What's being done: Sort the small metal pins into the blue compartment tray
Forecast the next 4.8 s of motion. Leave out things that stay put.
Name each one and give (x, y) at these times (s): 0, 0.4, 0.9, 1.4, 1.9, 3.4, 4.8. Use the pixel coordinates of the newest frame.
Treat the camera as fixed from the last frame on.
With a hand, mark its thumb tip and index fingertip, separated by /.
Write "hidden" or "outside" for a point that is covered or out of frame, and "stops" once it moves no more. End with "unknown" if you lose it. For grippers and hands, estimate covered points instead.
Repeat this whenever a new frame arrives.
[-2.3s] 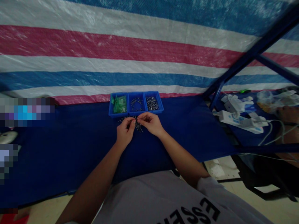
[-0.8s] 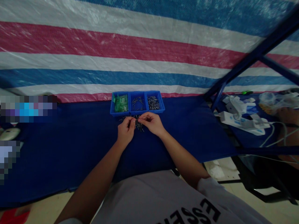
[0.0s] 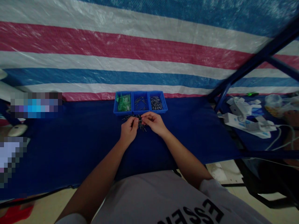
small metal pin: (140, 118) (149, 112) (159, 107) hidden hidden hidden hidden
small metal pin: hidden hidden hidden hidden (147, 120) (143, 116) (141, 118)
right hand: (142, 119)/(141, 117) (149, 111)/(149, 110) (159, 105)/(159, 106) (153, 110)/(153, 109) (152, 122)/(145, 120) (149, 119)/(143, 116) (143, 118)/(144, 117)

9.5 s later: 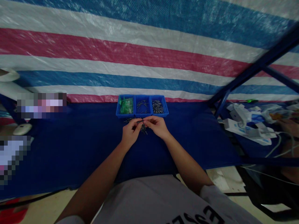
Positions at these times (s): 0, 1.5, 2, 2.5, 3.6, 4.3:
small metal pin: (143, 121) (142, 120) (141, 121) (142, 122) (144, 121) (157, 111)
left hand: (141, 123)/(142, 120) (141, 123)/(141, 122) (139, 122)/(140, 126) (141, 124)/(141, 124) (140, 123)/(140, 128) (140, 123)/(141, 128)
right hand: (144, 122)/(143, 120) (144, 121)/(143, 120) (143, 122)/(142, 120) (143, 122)/(141, 122) (144, 119)/(145, 128) (157, 109)/(155, 111)

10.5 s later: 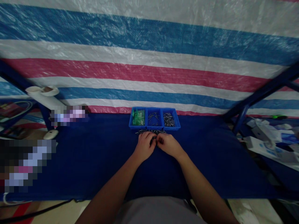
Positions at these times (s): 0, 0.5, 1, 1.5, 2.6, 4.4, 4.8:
small metal pin: (157, 140) (156, 136) (155, 134) (153, 134) stops
right hand: (159, 141)/(158, 142) (158, 139)/(157, 139) (158, 137)/(157, 137) (157, 136)/(155, 135) (157, 135)/(154, 135) unknown

